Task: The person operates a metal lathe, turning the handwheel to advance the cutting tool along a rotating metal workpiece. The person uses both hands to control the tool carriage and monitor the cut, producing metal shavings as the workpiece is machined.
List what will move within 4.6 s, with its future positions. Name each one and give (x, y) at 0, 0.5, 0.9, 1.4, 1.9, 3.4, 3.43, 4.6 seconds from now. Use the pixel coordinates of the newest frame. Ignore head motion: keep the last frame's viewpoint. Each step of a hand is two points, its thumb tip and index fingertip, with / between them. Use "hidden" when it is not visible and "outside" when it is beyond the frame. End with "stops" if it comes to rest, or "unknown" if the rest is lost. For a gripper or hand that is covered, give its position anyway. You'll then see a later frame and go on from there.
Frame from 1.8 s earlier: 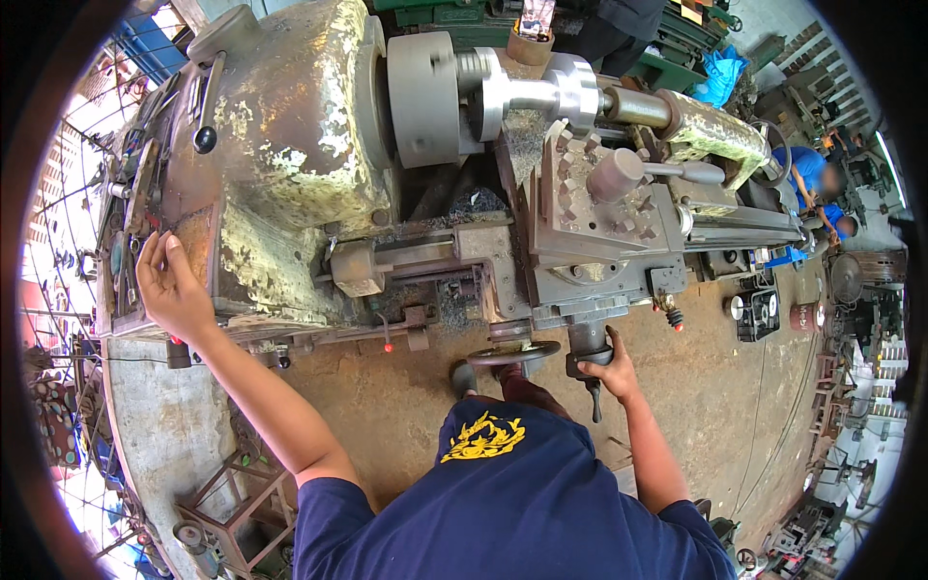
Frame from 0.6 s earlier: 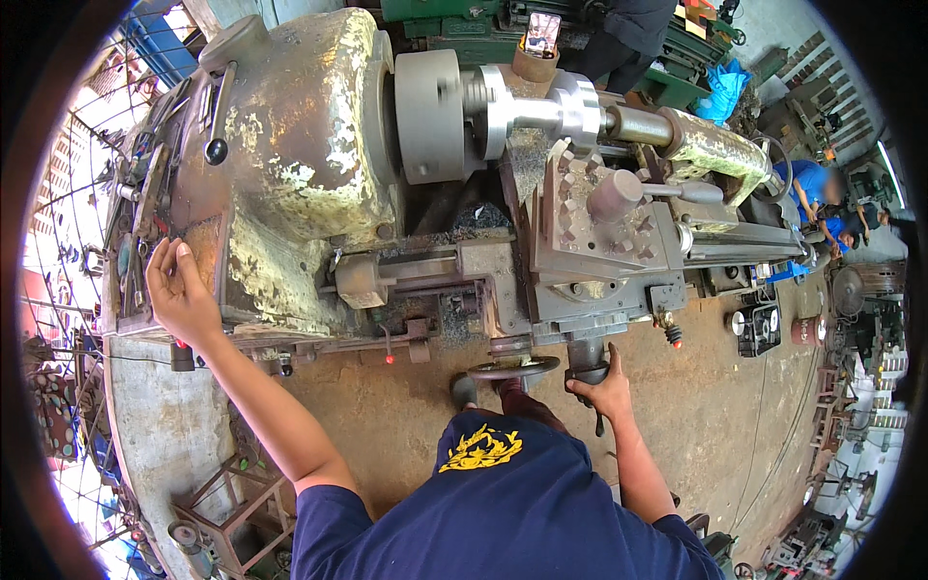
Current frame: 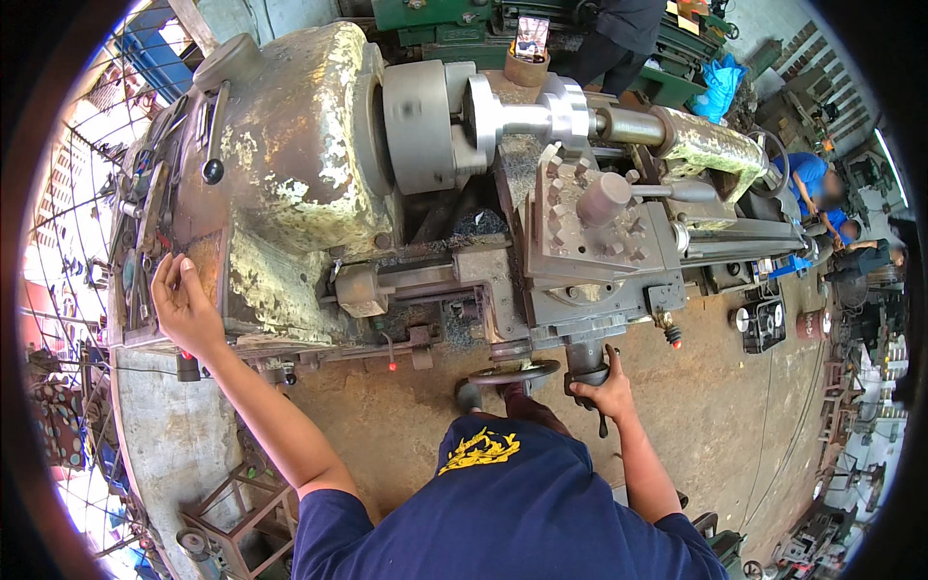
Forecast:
left hand: (181, 264)/(170, 254) (180, 263)/(170, 255) (180, 267)/(169, 258) (180, 268)/(169, 257) (178, 269)/(167, 260) (582, 394)/(587, 379) stops
right hand: (574, 389)/(613, 348) (578, 388)/(611, 349) (578, 387)/(607, 349) (578, 388)/(603, 349) (582, 386)/(600, 349) (619, 342)/(609, 344) (619, 342)/(609, 343) (625, 346)/(612, 355)

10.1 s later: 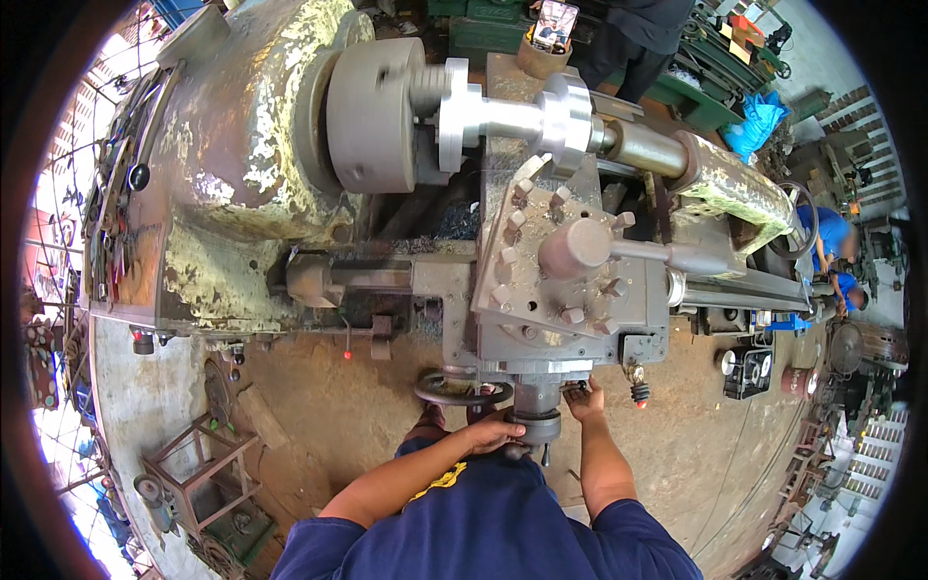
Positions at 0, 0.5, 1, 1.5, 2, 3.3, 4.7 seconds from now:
left hand: (523, 430)/(538, 415) (530, 433)/(542, 413) (533, 437)/(541, 415) (539, 437)/(543, 421) (545, 435)/(542, 423) (541, 433)/(545, 417) (542, 428)/(544, 412)
right hand: (592, 376)/(578, 381) (590, 390)/(589, 392) (514, 444)/(559, 415) (518, 443)/(555, 415) (525, 445)/(548, 417) (539, 443)/(541, 415) (527, 437)/(547, 415)

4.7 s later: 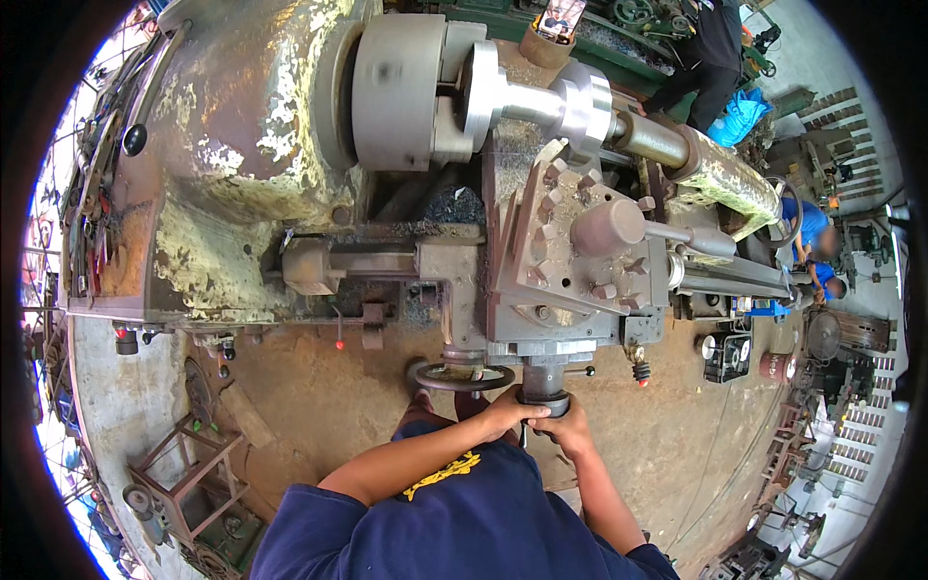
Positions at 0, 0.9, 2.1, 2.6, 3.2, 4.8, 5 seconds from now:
right hand: (533, 420)/(551, 398) (538, 424)/(543, 398) (546, 424)/(543, 397) (548, 425)/(542, 396) (552, 424)/(541, 399) stops

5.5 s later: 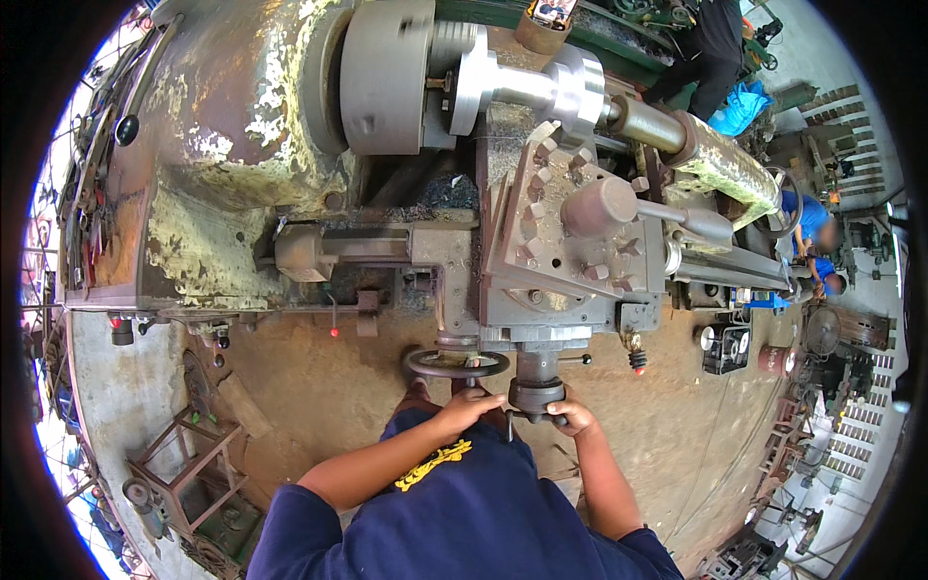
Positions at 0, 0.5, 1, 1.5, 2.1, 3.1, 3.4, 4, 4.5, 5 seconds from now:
cross-slide handwheel with dial and crank: (536, 397) (536, 397) (536, 395) (537, 394) (536, 393) (544, 378) (541, 378) stops
left hand: (502, 398)/(498, 400) (438, 355)/(443, 367) (441, 356)/(447, 366) (440, 354)/(448, 365) (434, 352)/(443, 363) (348, 318)/(341, 313) (352, 321)/(343, 315) (347, 329)/(342, 327) (348, 373)/(349, 375) (367, 365)/(365, 369)
right hand: (550, 409)/(534, 383) (550, 408)/(532, 385) (553, 400)/(535, 384) (581, 405)/(512, 392) (520, 417)/(555, 392) (543, 405)/(547, 411) (524, 406)/(528, 410) (537, 409)/(538, 412) (526, 411)/(529, 411) (502, 410)/(509, 410)

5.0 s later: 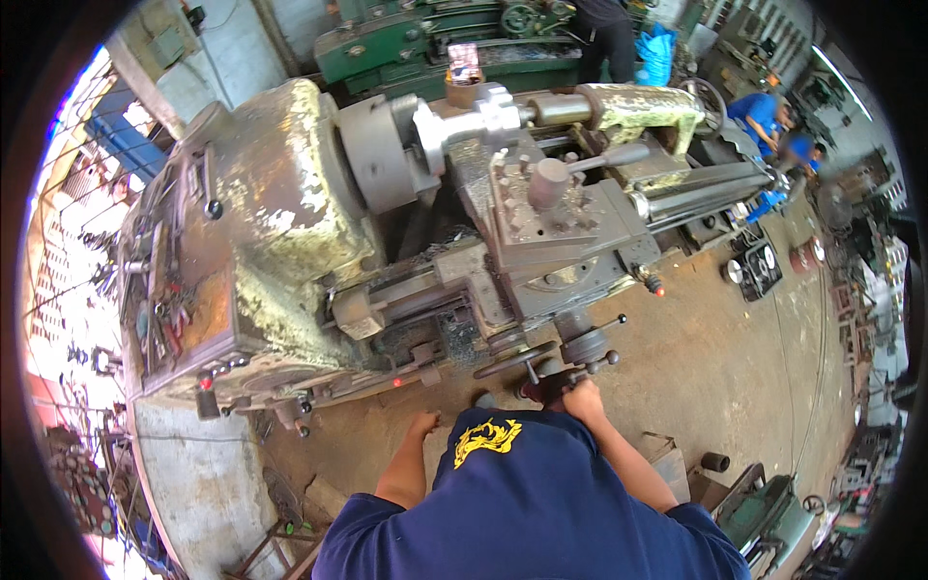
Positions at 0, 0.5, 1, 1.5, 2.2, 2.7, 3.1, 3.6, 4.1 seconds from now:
left hand: (440, 411)/(440, 417) (453, 414)/(448, 418) (478, 391)/(466, 392) (484, 402)/(476, 404) (461, 428)/(449, 424) (472, 433)/(468, 425) (548, 466)/(541, 462) (561, 502)/(559, 499) (554, 505)/(552, 503)
right hand: (569, 391)/(576, 390) (609, 386)/(613, 390) (593, 401)/(600, 398) (594, 389)/(592, 399) (571, 396)/(583, 392) (563, 449)/(560, 441) (563, 476)/(558, 474) (582, 513)/(577, 506) (585, 504)/(581, 497)

